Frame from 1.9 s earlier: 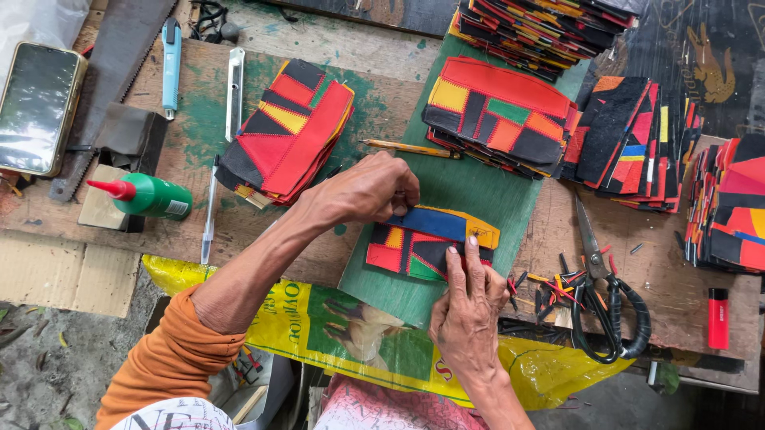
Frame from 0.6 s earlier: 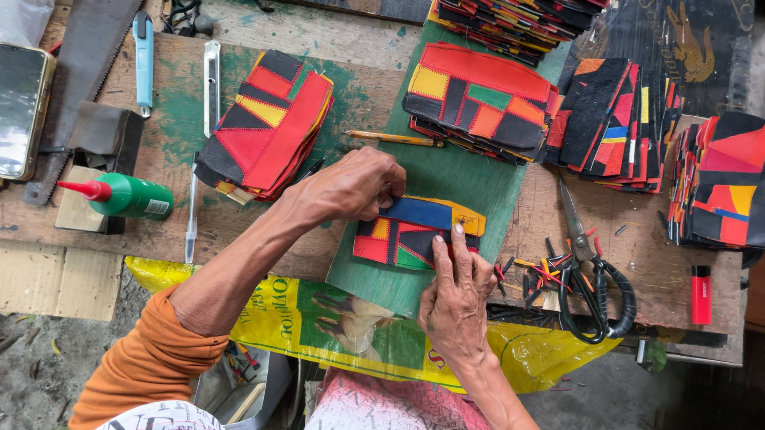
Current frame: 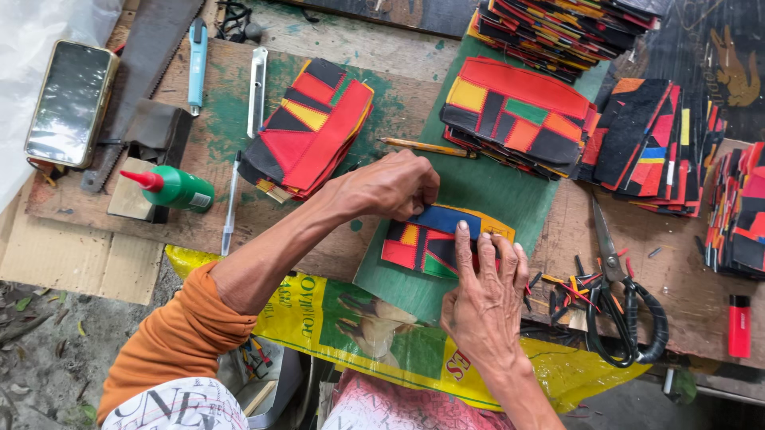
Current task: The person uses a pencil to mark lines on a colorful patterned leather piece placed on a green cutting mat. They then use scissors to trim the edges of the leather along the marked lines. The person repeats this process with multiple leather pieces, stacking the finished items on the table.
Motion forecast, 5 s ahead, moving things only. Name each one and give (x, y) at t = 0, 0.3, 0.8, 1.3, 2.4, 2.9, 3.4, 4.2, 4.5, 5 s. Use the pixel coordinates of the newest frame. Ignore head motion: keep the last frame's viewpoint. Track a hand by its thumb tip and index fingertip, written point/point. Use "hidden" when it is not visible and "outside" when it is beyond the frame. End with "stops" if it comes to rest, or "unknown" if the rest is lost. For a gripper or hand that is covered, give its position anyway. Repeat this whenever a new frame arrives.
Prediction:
wooden pencil: (428, 147) (428, 147) (428, 147) (439, 151) (523, 222) (531, 216) (533, 207) (413, 181) (389, 173) (509, 182)
blue template strip with yellow end: (459, 225) (461, 224) (460, 223) (459, 221) (420, 211) (417, 211) (418, 210) (463, 222) (458, 223) (415, 209)
left hand: (412, 208)/(424, 201) (415, 209)/(427, 202) (413, 210)/(421, 200) (411, 149)/(419, 140) (517, 239)/(524, 230) (519, 232)/(529, 219) (527, 225)/(527, 212) (427, 203)/(424, 195) (408, 188)/(406, 183) (521, 208)/(514, 199)
right hand: (462, 294)/(466, 227) (459, 298)/(464, 228) (459, 292)/(442, 221) (458, 280)/(447, 221) (450, 272)/(451, 234) (451, 269)/(455, 235) (451, 275)/(449, 228) (456, 275)/(439, 216) (456, 277)/(437, 216) (452, 281)/(440, 226)

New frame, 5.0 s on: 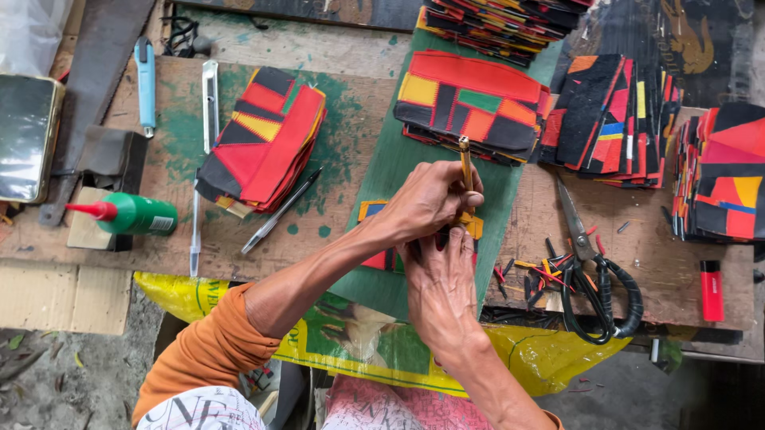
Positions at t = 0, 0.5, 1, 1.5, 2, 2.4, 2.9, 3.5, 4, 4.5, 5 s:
wooden pencil: (466, 174) (416, 174) (334, 180) (356, 184) (354, 203) (358, 203) (357, 188) (368, 194) (386, 197) (457, 196) (471, 211)
blue template strip with yellow end: (378, 211) (431, 219) (418, 220) (420, 219) (419, 219) (420, 219) (420, 217) (421, 217) (425, 219) (373, 211) (373, 219)
left hand: (480, 199)/(473, 190) (425, 191)/(425, 190) (354, 190)/(351, 189) (374, 196)/(370, 192) (365, 209)/(360, 202) (369, 211)/(362, 204) (369, 205)/(366, 198) (381, 211)/(377, 204) (397, 211)/(392, 207) (469, 216)/(461, 209) (472, 228)/(466, 226)
right hand: (423, 279)/(405, 225) (425, 272)/(402, 221) (424, 275)/(395, 216) (424, 274)/(396, 215) (424, 274)/(395, 215) (425, 274)/(395, 215) (424, 274)/(396, 215) (420, 273)/(397, 216) (423, 274)/(401, 220) (405, 271)/(403, 229) (403, 265)/(406, 234)

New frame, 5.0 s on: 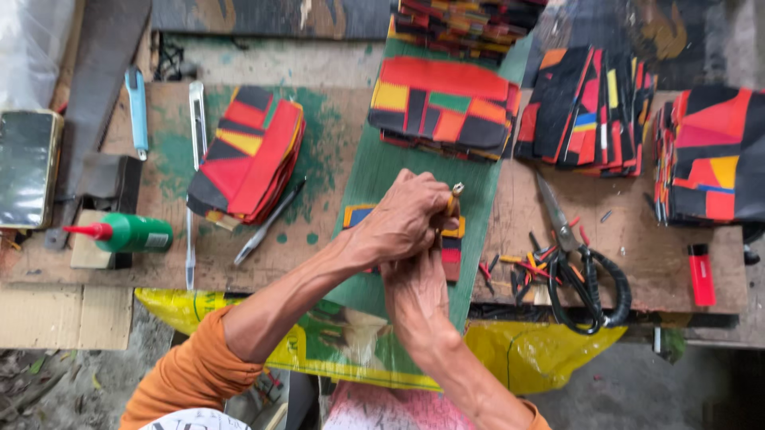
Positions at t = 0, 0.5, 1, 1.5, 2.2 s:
wooden pencil: (452, 202) (327, 178) (326, 197) (353, 202) (416, 200)
blue template strip with yellow end: (362, 217) (431, 221) (473, 215) (474, 216) (487, 215)
left hand: (454, 219)/(447, 218) (350, 181)/(352, 186) (345, 198)/(348, 202) (364, 207)/(361, 206) (431, 207)/(430, 206)
right hand: (393, 261)/(395, 230) (458, 256)/(442, 218) (475, 243)/(481, 220) (475, 243)/(483, 220) (462, 251)/(469, 226)

